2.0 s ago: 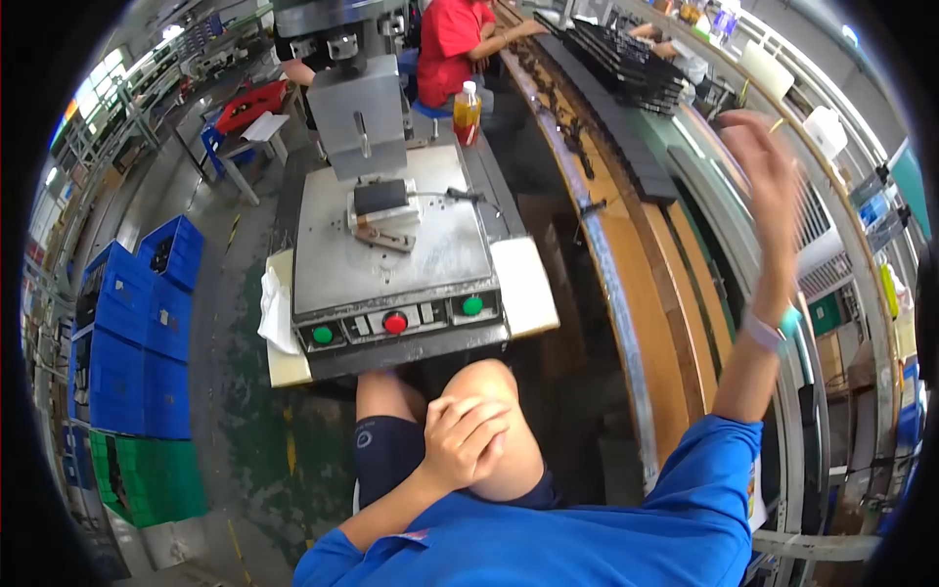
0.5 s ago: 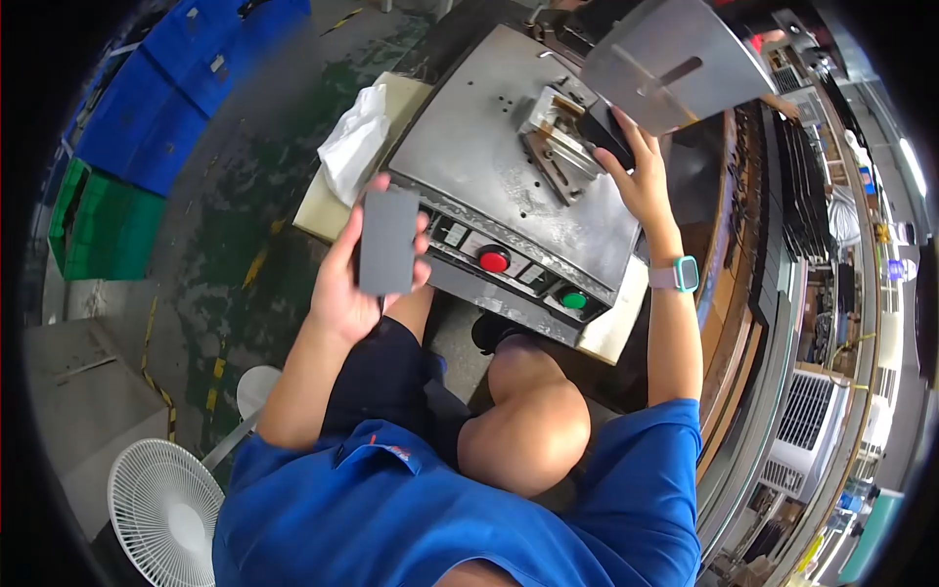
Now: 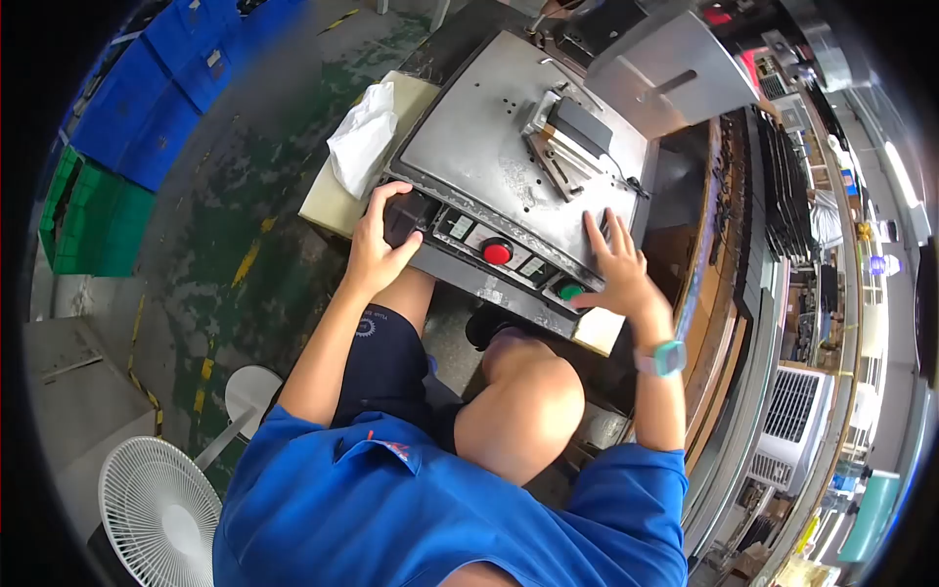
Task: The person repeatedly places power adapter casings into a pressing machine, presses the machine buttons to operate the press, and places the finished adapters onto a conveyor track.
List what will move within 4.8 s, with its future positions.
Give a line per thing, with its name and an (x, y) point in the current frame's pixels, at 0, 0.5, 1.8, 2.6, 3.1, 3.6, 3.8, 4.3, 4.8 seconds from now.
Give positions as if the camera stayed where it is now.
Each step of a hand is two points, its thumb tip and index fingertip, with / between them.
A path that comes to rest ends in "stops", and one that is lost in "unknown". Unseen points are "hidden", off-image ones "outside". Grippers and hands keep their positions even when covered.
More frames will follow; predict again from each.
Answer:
black power adapter with cable: (406, 219) (705, 282) hidden hidden hidden hidden hidden hidden hidden
left hand: (416, 232)/(404, 187) (697, 324)/(698, 237) (657, 361)/(655, 349) (656, 335)/(660, 321) (651, 341)/(655, 333) (651, 340)/(655, 338) (651, 339)/(656, 337) (647, 329)/(651, 330) (645, 329)/(648, 328)
right hand: (578, 308)/(589, 216) (697, 311)/(697, 281) (505, 476)/(526, 474) (505, 461)/(515, 444) (540, 437)/(563, 420) (549, 438)/(567, 425) (538, 457)/(549, 452) (548, 445)/(566, 430) (540, 441)/(558, 407)

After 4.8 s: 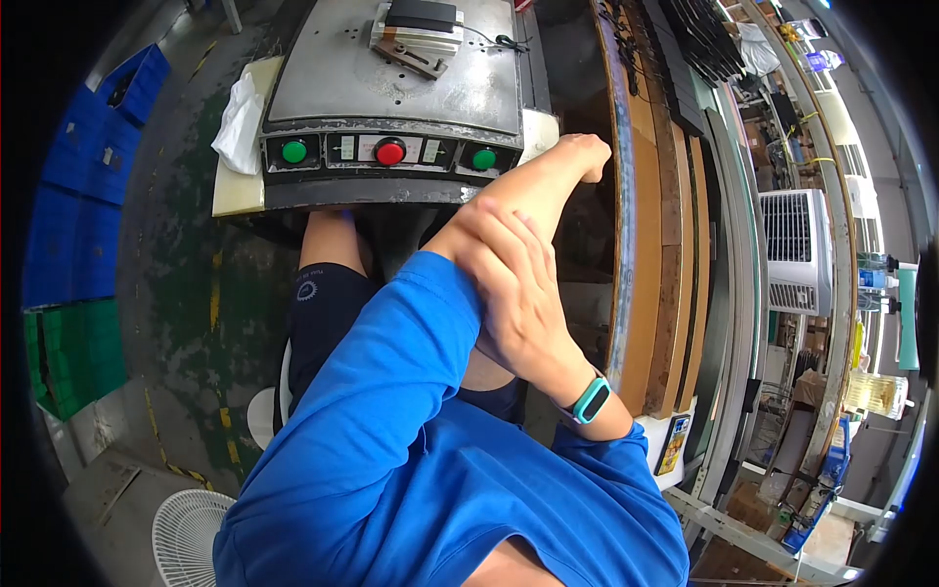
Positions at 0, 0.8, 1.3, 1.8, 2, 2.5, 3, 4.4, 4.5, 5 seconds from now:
black power adapter with cable: hidden hidden hidden hidden hidden hidden hidden (830, 374) (818, 295) (601, 108)
left hand: (584, 171)/(589, 171) (588, 188)/(591, 182) (596, 196)/(599, 190) (522, 274)/(545, 244) (505, 314)/(508, 250) (427, 278)/(429, 284) (415, 281)/(420, 288) (363, 176)/(369, 165) (355, 74)/(353, 72) (386, 9)/outside
right hand: (470, 291)/(458, 237) (359, 424)/(307, 359) (380, 397)/(352, 302) (655, 96)/(672, 73) (673, 53)/(694, 41) (642, 38)/(663, 33) (657, 100)/(683, 88) (830, 359)/(845, 344) (805, 302)/(833, 258) (586, 98)/(585, 105)

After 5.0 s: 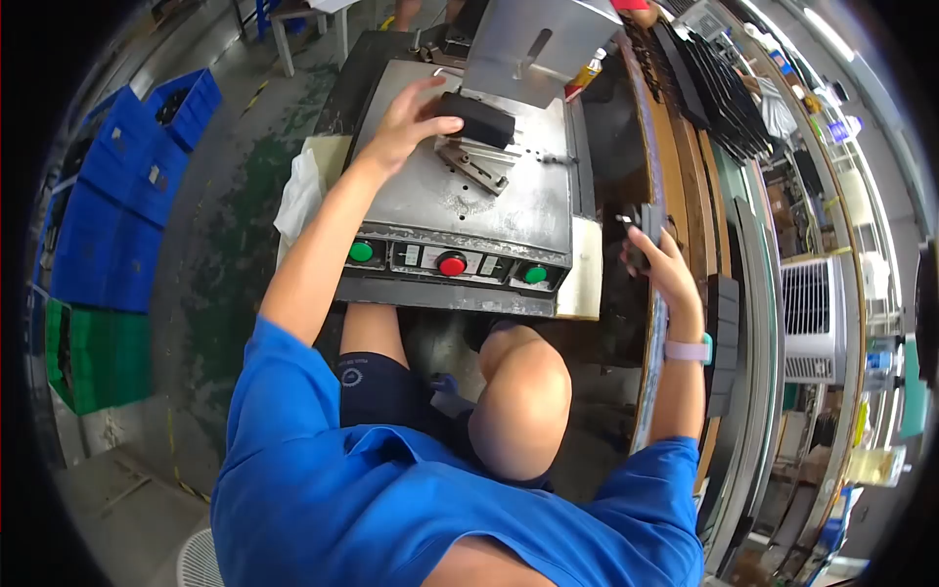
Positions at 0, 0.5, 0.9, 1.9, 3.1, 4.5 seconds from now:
black power adapter with cable: (475, 120) (356, 311) (359, 264) (761, 440) hidden hidden
black power adapter with cable: (646, 235) (469, 119) (484, 120) hidden (483, 113) (509, 202)
black power adapter with cable: (717, 404) (717, 404) (717, 404) (717, 404) (637, 255) hidden
left hand: (458, 124)/(448, 83) (351, 297)/(350, 270) (371, 274)/(350, 241) (407, 350)/(410, 322) (473, 122)/(471, 75) (534, 212)/(510, 144)
right hand: (634, 228)/(631, 232) (471, 136)/(460, 102) (534, 275)/(539, 193) (762, 442)/(773, 446) (625, 275)/(618, 237) (486, 256)/(463, 216)

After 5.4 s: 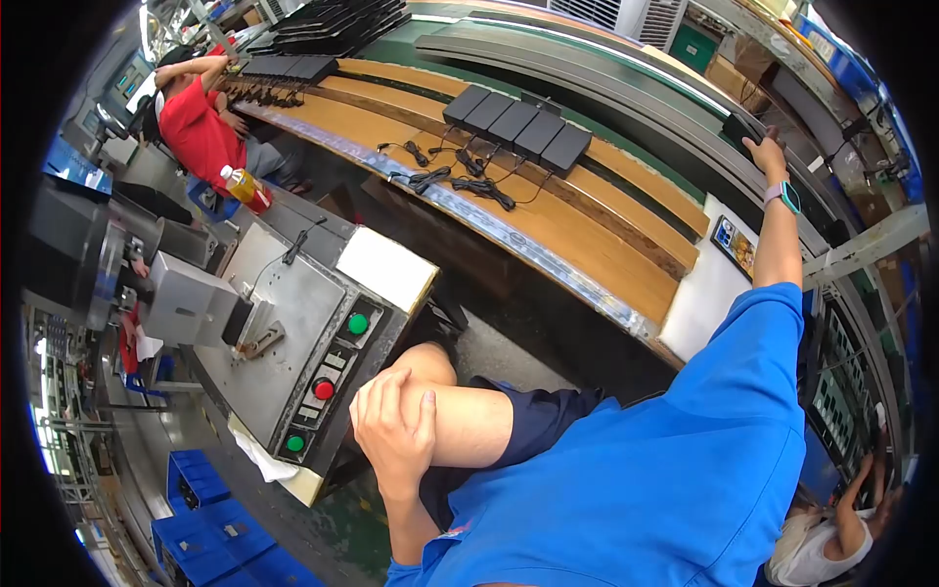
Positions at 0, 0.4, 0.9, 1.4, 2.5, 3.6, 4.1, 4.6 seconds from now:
black power adapter with cable: (236, 321) (236, 321) (236, 321) (218, 416) (246, 404) (690, 94) stops
black power adapter with cable: (565, 148) (565, 148) (526, 43) (262, 255) hidden (234, 317) (234, 317) (226, 373)
black power adapter with cable: (538, 134) (538, 134) (538, 134) (538, 134) (538, 134) (538, 134) outside (281, 236)
left hand: (426, 394)/(407, 373) (434, 386)/(412, 367) (239, 343)/(212, 344) (221, 428)/(199, 406) (263, 399)/(230, 375) (448, 395)/(431, 373) (240, 361)/(222, 362) (215, 398)/(204, 379)
right hand: (743, 136)/(761, 130) (606, 119)/(630, 84) (508, 75)/outside (273, 272)/(257, 247) (284, 410)/(271, 393) (584, 90)/(605, 62) (524, 15)/outside (280, 263)/(273, 238)

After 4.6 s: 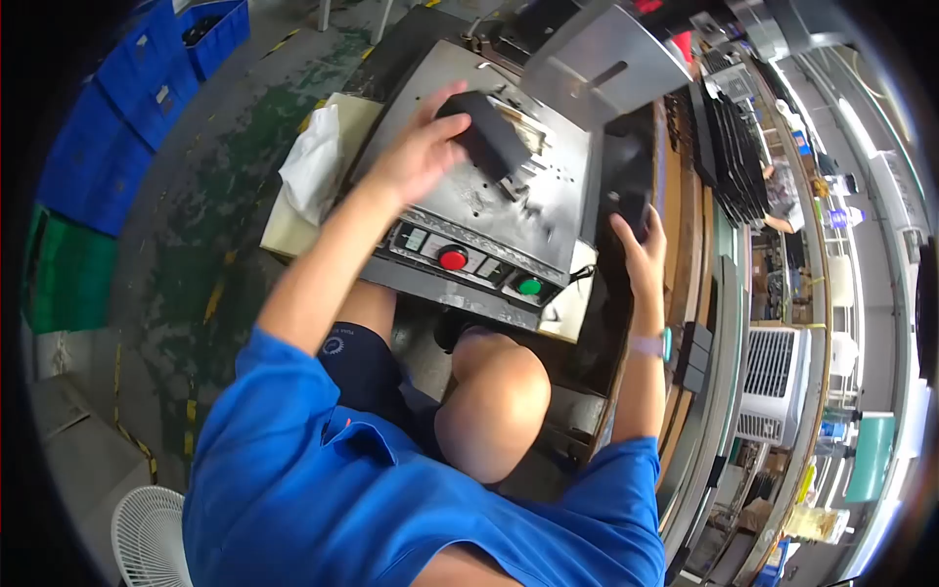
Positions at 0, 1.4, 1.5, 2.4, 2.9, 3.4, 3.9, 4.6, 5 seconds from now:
black power adapter with cable: (486, 135) (748, 368) (757, 419) hidden hidden hidden hidden hidden hidden
black power adapter with cable: (634, 216) hidden hidden (523, 127) (523, 127) (422, 171) (365, 242) (693, 316) (721, 472)
black power adapter with cable: (691, 379) (691, 379) (691, 379) (691, 374) (806, 419) (585, 166) (521, 125) stops
left hand: (456, 119)/(464, 90) (579, 434)/(592, 385) (547, 433)/(567, 401) (568, 439)/(583, 412) (499, 131)/(495, 79) (388, 148)/(425, 139) (385, 258)/(367, 212) (632, 392)/(626, 283) (573, 431)/(579, 400)
right hand: (613, 218)/(629, 203) (735, 394)/(752, 391) (746, 430)/(762, 435) (696, 371)/(719, 386) (790, 394)/(828, 422) (570, 179)/(592, 148) (526, 192)/(538, 130) (687, 355)/(699, 325) (715, 479)/(729, 485)

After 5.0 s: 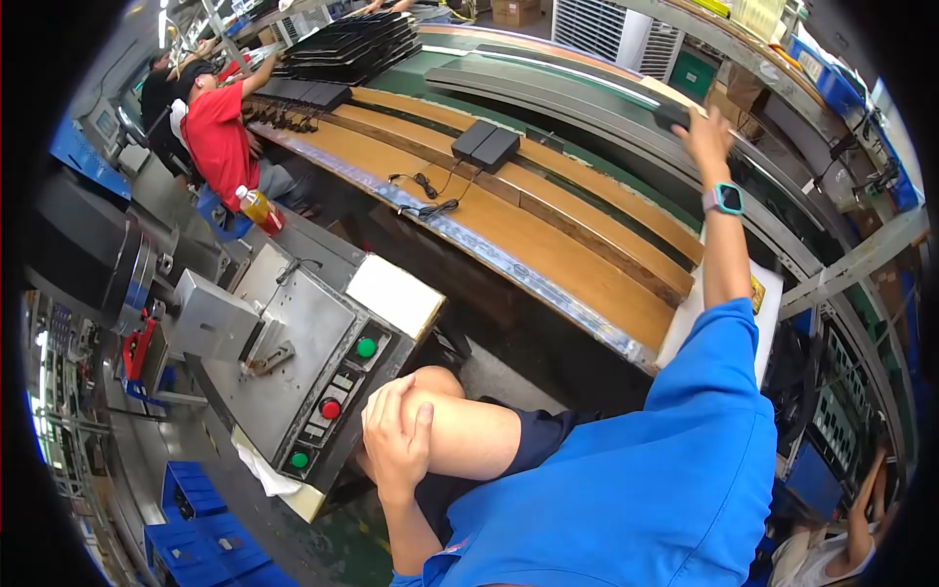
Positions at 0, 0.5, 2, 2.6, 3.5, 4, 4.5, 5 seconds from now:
black power adapter with cable: (673, 116) (699, 136) hidden hidden hidden hidden hidden hidden
black power adapter with cable: (245, 333) (245, 333) (312, 501) (308, 461) (265, 376) (643, 94) hidden hidden
black power adapter with cable: (496, 148) (496, 148) (250, 314) (246, 334) stops
black power adapter with cable: (472, 139) (472, 139) (472, 139) (472, 139) (472, 139) (472, 139) (468, 143) (450, 11)
left hand: (426, 402)/(410, 378) (427, 403)/(411, 381) (296, 525)/(282, 489) (316, 460)/(284, 457) (269, 385)/(228, 362) (414, 423)/(386, 395) (431, 420)/(408, 391) (254, 381)/(233, 378)
right hand: (677, 129)/(691, 110) (696, 147)/(714, 134) (256, 323)/(235, 307) (367, 354)/(300, 338) (282, 403)/(269, 403) (635, 109)/(649, 92) (463, 141)/(497, 105) (438, 44)/outside

